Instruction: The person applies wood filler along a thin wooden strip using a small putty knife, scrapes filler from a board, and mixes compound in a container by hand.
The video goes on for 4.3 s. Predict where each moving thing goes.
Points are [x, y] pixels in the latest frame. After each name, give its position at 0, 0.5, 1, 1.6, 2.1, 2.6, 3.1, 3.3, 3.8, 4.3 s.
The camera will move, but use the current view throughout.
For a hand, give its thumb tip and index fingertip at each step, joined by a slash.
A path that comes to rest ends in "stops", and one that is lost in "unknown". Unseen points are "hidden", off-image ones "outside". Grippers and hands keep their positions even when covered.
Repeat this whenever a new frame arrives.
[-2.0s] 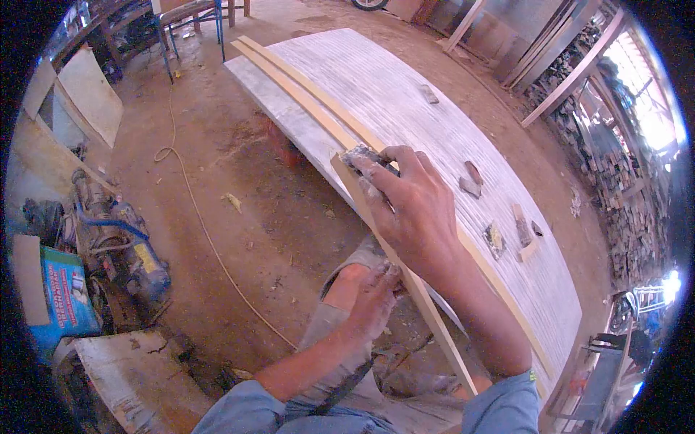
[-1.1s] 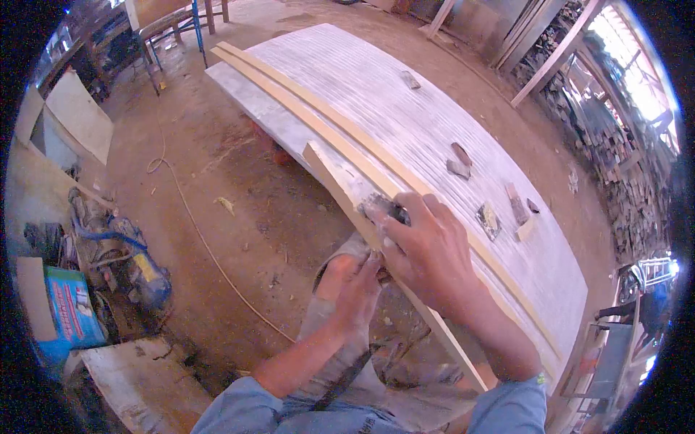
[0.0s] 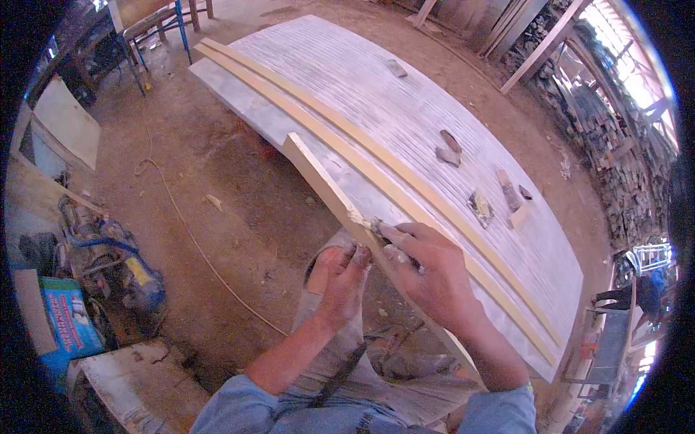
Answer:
long thin wooden strip: [440, 329] [442, 328] [401, 290] [429, 308] [411, 294] [431, 301] [401, 290] [377, 261] [391, 279] [396, 283]
small black putty knife: [383, 231] [385, 219] [431, 279] [447, 267] [410, 241] [467, 269] [410, 241] [390, 231] [418, 270] [445, 304]
left hand: [364, 245]/[375, 237] [380, 275]/[380, 244] [368, 258]/[368, 250] [367, 253]/[373, 246] [372, 251]/[379, 243] [406, 276]/[401, 261] [366, 243]/[369, 229] [361, 245]/[366, 227] [351, 236]/[359, 221] [345, 237]/[349, 221]
right hand: [395, 257]/[388, 230] [394, 252]/[375, 223] [438, 305]/[424, 283] [449, 294]/[443, 269] [420, 271]/[410, 252] [472, 283]/[469, 264] [416, 271]/[407, 243] [396, 262]/[386, 236] [427, 302]/[412, 275] [453, 329]/[443, 309]

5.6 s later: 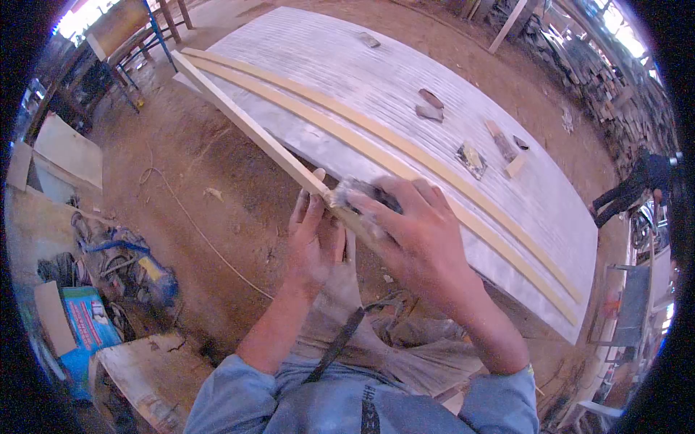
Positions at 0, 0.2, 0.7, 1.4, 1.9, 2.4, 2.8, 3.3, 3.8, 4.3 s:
long thin wooden strip: [350, 219] [310, 183] [360, 222] [393, 245] [392, 244] [384, 233] [393, 247] [382, 273] [451, 312] [450, 319]
small black putty knife: [367, 195] [340, 180] [408, 238] [456, 277] [474, 267] [446, 259] [466, 282] [538, 314] [525, 341] [515, 336]
left hand: [318, 193]/[324, 172] [317, 191]/[324, 171] [316, 191]/[322, 168] [295, 161]/[304, 137] [284, 147]/[289, 124] [286, 144]/[292, 125] [283, 143]/[288, 124] [222, 122]/[235, 112] [176, 78]/[191, 70] [172, 58]/[189, 51]
right hand: [379, 233]/[360, 195] [357, 215]/[332, 184] [421, 273]/[401, 247] [467, 303]/[462, 274] [483, 292]/[477, 268] [455, 286]/[437, 266] [471, 310]/[461, 288] [542, 318]/[539, 305] [523, 343]/[522, 339] [512, 341]/[509, 339]

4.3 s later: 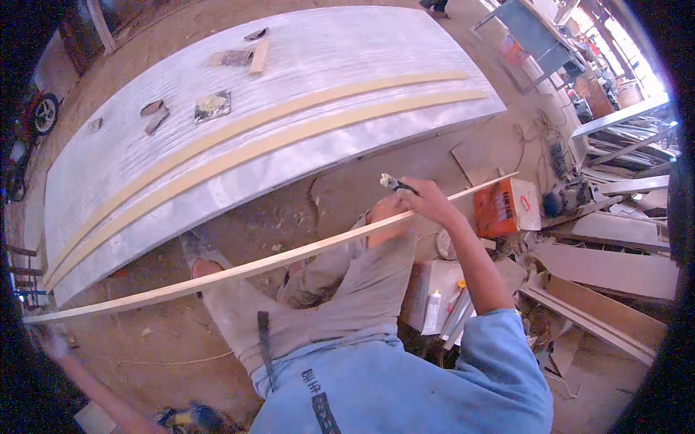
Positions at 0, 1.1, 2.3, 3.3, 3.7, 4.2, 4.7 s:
long thin wooden strip: [299, 254] [161, 265] [145, 192] [188, 193] [66, 244] [38, 241] [43, 246]
small black putty knife: [401, 186] [315, 167] [407, 139] [405, 167] [255, 154] [34, 252] [34, 252]
left hand: [38, 322]/[37, 305] [111, 304]/[110, 281] [23, 237]/[22, 225] [46, 192]/[48, 193] [23, 261]/[22, 249] unknown
right hand: [402, 193]/[400, 193] [309, 174]/[311, 157] [405, 152]/[401, 137] [409, 173]/[394, 168] [268, 165]/[255, 151] [43, 262]/[30, 242] [53, 267]/[34, 261]

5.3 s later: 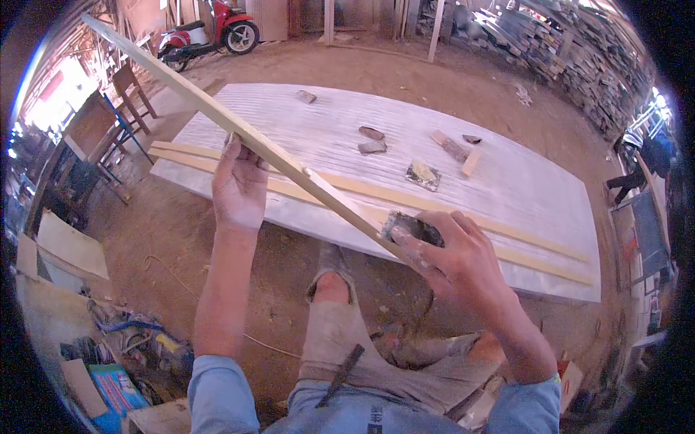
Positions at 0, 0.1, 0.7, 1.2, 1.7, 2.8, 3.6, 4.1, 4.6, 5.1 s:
long thin wooden strip: [299, 174] [300, 175] [274, 154] [282, 168] [257, 147] [256, 113] [197, 95] [209, 97] [224, 117] [340, 195]
small black putty knife: [410, 229] [425, 239] [312, 151] [366, 199] [329, 188] [338, 102] [184, 92] [174, 52] [205, 85] [492, 256]
left hand: [226, 144]/[240, 131] [227, 145]/[240, 131] [227, 143]/[240, 130] [225, 147]/[235, 132] [229, 147]/[238, 133] [243, 120]/[247, 112] [225, 132]/[232, 123] [230, 134]/[242, 118] [232, 139]/[240, 124] [227, 126]/[237, 113]
right hand: [428, 262]/[402, 236] [438, 269]/[415, 245] [329, 180]/[307, 156] [382, 227]/[360, 204] [343, 203]/[326, 180] [362, 134]/[336, 100] [190, 103]/[186, 83] [181, 50]/[172, 44] [220, 89]/[211, 81] [496, 270]/[490, 251]

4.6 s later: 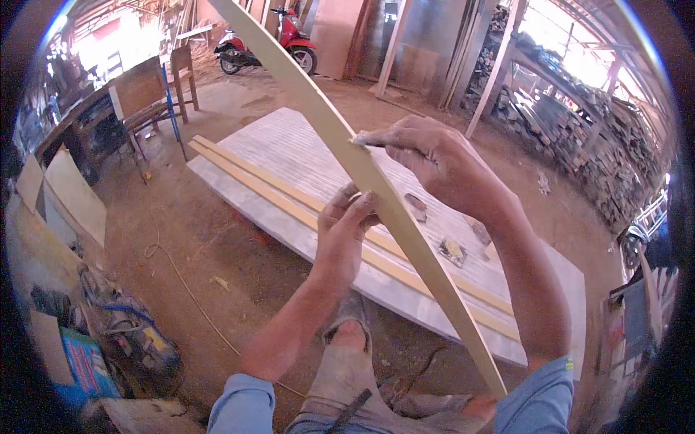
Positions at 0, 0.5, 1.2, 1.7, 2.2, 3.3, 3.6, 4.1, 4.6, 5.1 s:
long thin wooden strip: [364, 170] [416, 262] [432, 262] [431, 265] [424, 283] [430, 302] [423, 300] [424, 310] [419, 345] [462, 345]
small black putty knife: [375, 140] [517, 327] [505, 304] [504, 298] [500, 321] [509, 343] [507, 328] [505, 355] [500, 367] [518, 369]
left hand: [371, 196]/[375, 182] [351, 176]/[359, 165] [387, 160]/[398, 144] [380, 171]/[395, 157] [365, 169]/[378, 158] [371, 175]/[385, 160] [363, 171]/[374, 159] [358, 180]/[371, 166] [308, 169]/[310, 156] [292, 172]/[302, 166]
right hand: [394, 153]/[379, 137] [519, 337]/[517, 323] [506, 325]/[511, 302] [503, 321]/[503, 300] [498, 343]/[497, 324] [507, 359]/[505, 341] [504, 350]/[504, 331] [504, 375]/[504, 358] [503, 373]/[506, 358] [525, 367]/[526, 359]

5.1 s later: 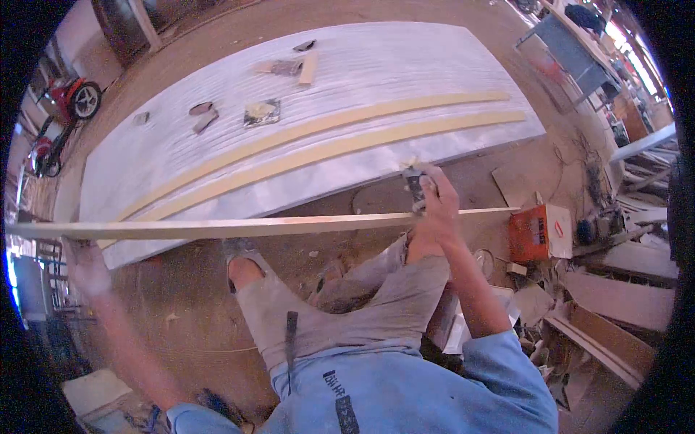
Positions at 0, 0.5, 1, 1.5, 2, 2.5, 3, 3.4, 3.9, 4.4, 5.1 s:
long thin wooden strip: [282, 226] [169, 226] [222, 287] [214, 284] [225, 296] [223, 275] [204, 278] [208, 277] [211, 274] [222, 273] [208, 276]
small black putty knife: [415, 187] [393, 206] [389, 228] [257, 258] [234, 284] [193, 241] [177, 280] [188, 273] [185, 275] [201, 271] [169, 278]
left hand: [68, 245]/[70, 230] [73, 240]/[75, 228] [151, 304]/[154, 293] [163, 306]/[167, 300] [202, 303]/[203, 290] [197, 287]/[198, 278] [215, 282]/[217, 272] [210, 282]/[212, 269] [218, 278]/[222, 269] [219, 281]/[220, 273] [216, 280]/[219, 267]
right hand: [423, 179]/[418, 166] [400, 226]/[397, 210] [400, 243]/[394, 227] [273, 280]/[272, 270] [246, 301]/[252, 292] [203, 249]/[186, 235] [185, 283]/[174, 275] [193, 276]/[188, 270] [193, 280]/[190, 275] [208, 273]/[201, 271] [175, 281]/[173, 276]

